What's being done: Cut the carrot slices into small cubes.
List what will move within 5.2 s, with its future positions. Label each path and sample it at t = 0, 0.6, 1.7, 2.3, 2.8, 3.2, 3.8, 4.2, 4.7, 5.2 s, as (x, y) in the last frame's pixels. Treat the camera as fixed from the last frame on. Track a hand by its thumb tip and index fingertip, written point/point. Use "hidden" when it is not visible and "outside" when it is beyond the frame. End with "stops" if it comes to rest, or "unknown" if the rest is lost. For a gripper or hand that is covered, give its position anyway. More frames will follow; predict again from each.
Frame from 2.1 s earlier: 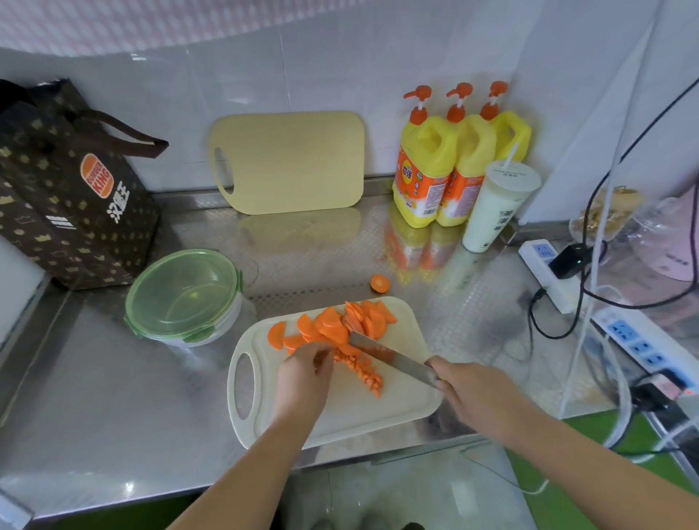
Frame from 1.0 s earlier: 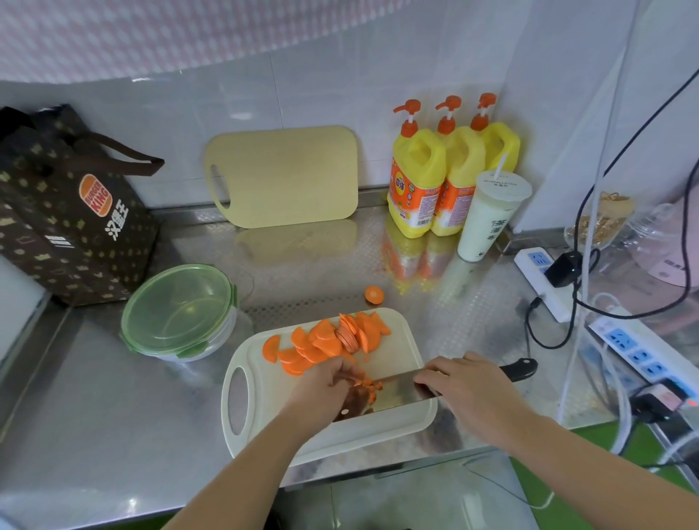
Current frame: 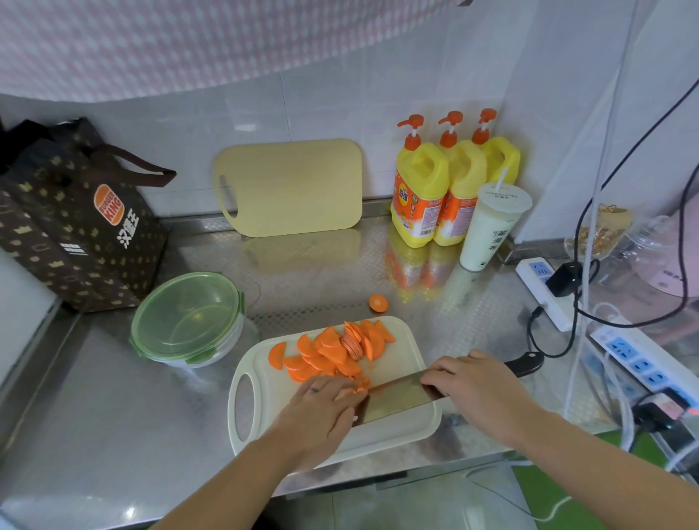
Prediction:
steel cleaver with black handle: (402, 397) (401, 387) (387, 346) (365, 343) (335, 372) (356, 350) (358, 344) (341, 353) (315, 391) (307, 407)
small stack of carrot slices: (298, 368) (298, 368) (301, 367) (288, 396) (287, 422) (290, 417) stops
half-moon carrot slice: (277, 355) (277, 355) (277, 355) (277, 355) (277, 355) (277, 355) (282, 349) (282, 404) hidden hidden
left hand: (351, 405)/(372, 382) (331, 369)/(340, 368) (307, 362)/(306, 336) (274, 423)/(284, 405) (301, 435)/(283, 388) (304, 418)/(294, 382) (279, 349)/(279, 346) (282, 400)/(277, 397) (288, 421)/(276, 402) (291, 415)/(293, 402)
right hand: (465, 413)/(427, 397) (452, 387)/(425, 386) (425, 374)/(436, 376) (404, 369)/(416, 371) (375, 394)/(380, 400) (393, 377)/(399, 381) (395, 371)/(402, 370) (379, 378)/(385, 380) (349, 417)/(350, 425) (337, 444)/(320, 426)

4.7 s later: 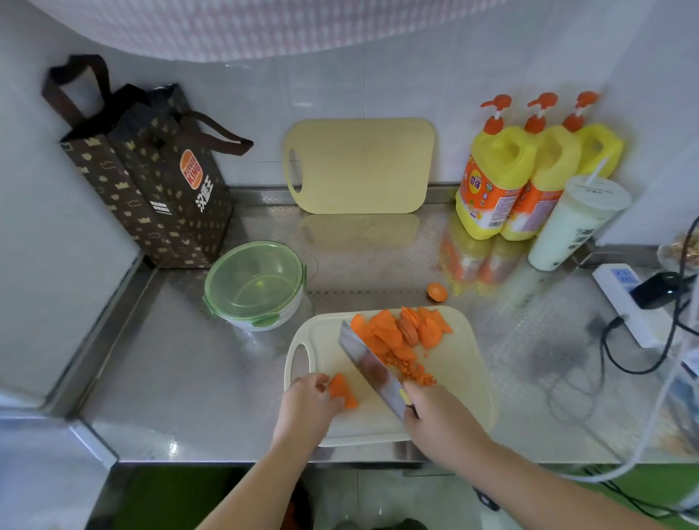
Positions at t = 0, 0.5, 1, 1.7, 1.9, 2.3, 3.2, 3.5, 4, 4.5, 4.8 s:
steel cleaver with black handle: (375, 369) (364, 384) (373, 373) (408, 356) (411, 354) (413, 352) (425, 344) (433, 338) (435, 339) (439, 337) (433, 339)
small stack of carrot slices: (343, 392) (348, 389) (350, 388) (358, 396) (358, 396) (358, 396) (358, 396) (358, 396) (358, 396) (352, 395) (350, 394)
left hand: (342, 394)/(330, 375) (345, 389)/(347, 378) (346, 374)/(341, 375) (350, 374)/(349, 365) (351, 375)/(350, 365) (349, 369)/(357, 364) (358, 364)/(361, 367) (356, 376)/(355, 369) (357, 363)/(357, 364) (387, 377)/(387, 382) (387, 366)/(391, 370)
right hand: (406, 400)/(409, 408) (392, 424)/(375, 404) (401, 409)/(385, 386) (437, 385)/(417, 354) (439, 383)/(420, 355) (443, 382)/(425, 355) (457, 375)/(438, 355) (459, 369)/(443, 347) (456, 366)/(445, 349) stops

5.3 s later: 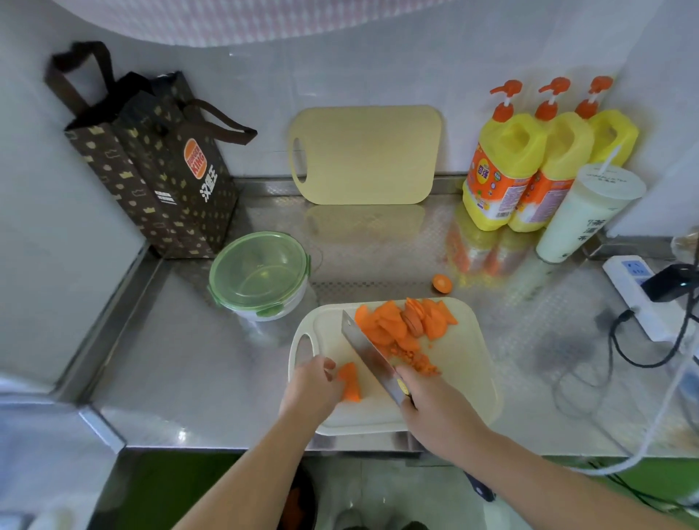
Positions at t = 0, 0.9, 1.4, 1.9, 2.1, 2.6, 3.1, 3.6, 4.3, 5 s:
steel cleaver with black handle: (375, 358) (360, 354) (357, 353) (360, 355) (357, 359) (353, 356) (352, 351) (353, 358) (353, 344) (348, 356)
small stack of carrot slices: (348, 382) (353, 367) stops
left hand: (345, 372)/(334, 366) (344, 362)/(350, 364) (346, 363)/(345, 362) stops
right hand: (403, 387)/(388, 371) (376, 400)/(366, 371) (384, 396)/(371, 376) (389, 386)/(375, 362) (392, 394)/(376, 373) (393, 410)/(377, 381) (397, 396)/(379, 379) (385, 399)/(374, 377) (388, 383)/(376, 376) (382, 397)/(371, 375)

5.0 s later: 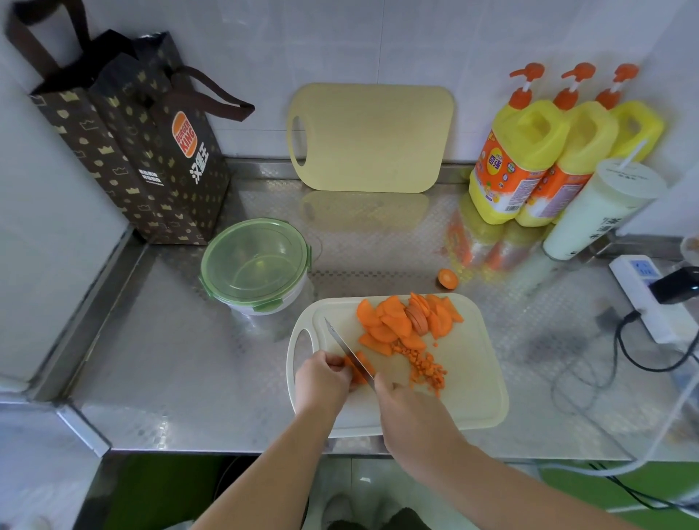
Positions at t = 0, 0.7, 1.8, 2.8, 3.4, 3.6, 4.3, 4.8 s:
steel cleaver with black handle: (353, 356) (355, 344) (351, 357) (349, 358) (362, 344) (360, 354) (368, 386) (420, 332)
left hand: (347, 368)/(346, 365) (345, 369)/(346, 365) (345, 370)/(347, 368) (346, 366)/(346, 368) (339, 367)/(347, 366) (312, 349)/(321, 345) (344, 355)/(363, 367) (334, 350)/(367, 334)
right hand: (388, 400)/(376, 377) (385, 386)/(377, 377) (376, 401)/(370, 380) (381, 402)/(371, 368) (394, 379)/(390, 377) (409, 396)/(390, 363) (418, 451)/(400, 409) (460, 361)/(440, 339)

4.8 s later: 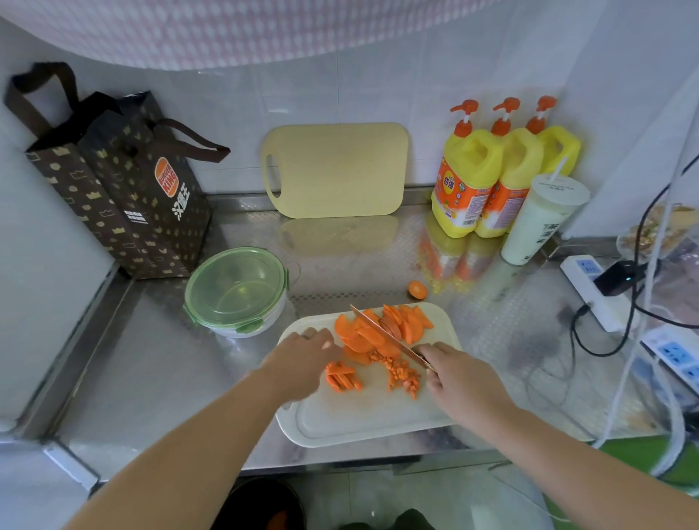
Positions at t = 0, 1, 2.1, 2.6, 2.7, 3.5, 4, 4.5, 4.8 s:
steel cleaver with black handle: (390, 338) (358, 376) (354, 378) (354, 378) (355, 378) (356, 376) (355, 378) (361, 377) (361, 380)
small stack of carrot slices: (342, 377) (336, 393) (332, 395) (336, 394) (338, 393) (341, 392) stops
left hand: (314, 364)/(344, 346) (338, 404)/(324, 374) (331, 405)/(318, 377) (338, 398)/(325, 374) (340, 397)/(327, 374) (349, 393)/(334, 368) (348, 400)/(333, 376) (349, 395)/(337, 375) (352, 394)/(344, 378)
right hand: (426, 360)/(408, 342) (392, 400)/(381, 399) (382, 403)/(369, 388) (385, 407)/(375, 402) (386, 407)/(376, 403) (384, 406)/(379, 406) (383, 405)/(373, 393) (394, 403)/(386, 401) (390, 408)/(383, 402)

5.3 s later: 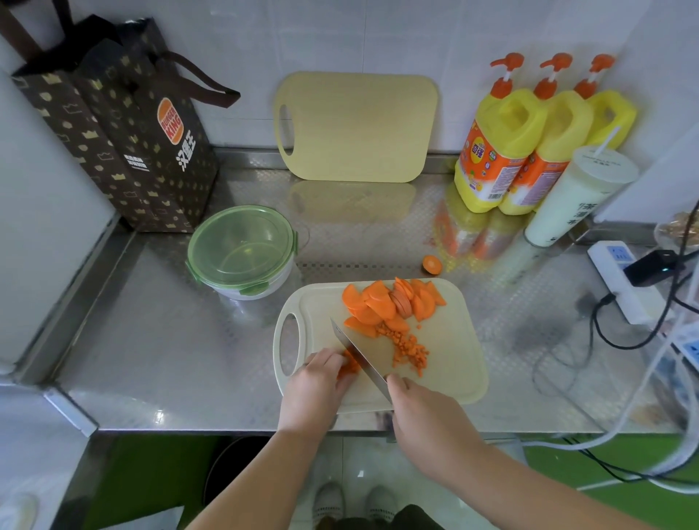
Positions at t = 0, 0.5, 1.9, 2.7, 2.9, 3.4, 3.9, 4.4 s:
steel cleaver with black handle: (364, 362) (364, 354) (360, 355) (354, 362) (357, 353) (352, 364) (345, 359) (352, 357)
small stack of carrot slices: (348, 364) (349, 363) (341, 366) (344, 363) (341, 367) (339, 367) stops
left hand: (354, 376)/(348, 370) (355, 377)/(348, 372) (348, 368)/(340, 357) (345, 367)/(338, 365) (346, 364)/(341, 357) (342, 366)/(337, 360) (341, 365)/(339, 362) (340, 371)/(329, 358)
right hand: (402, 400)/(389, 386) (394, 386)/(388, 371) (391, 383)/(382, 350) (388, 393)/(378, 362) (391, 379)/(381, 355) (393, 397)/(378, 364) (381, 390)/(369, 354) (388, 387)/(378, 362)

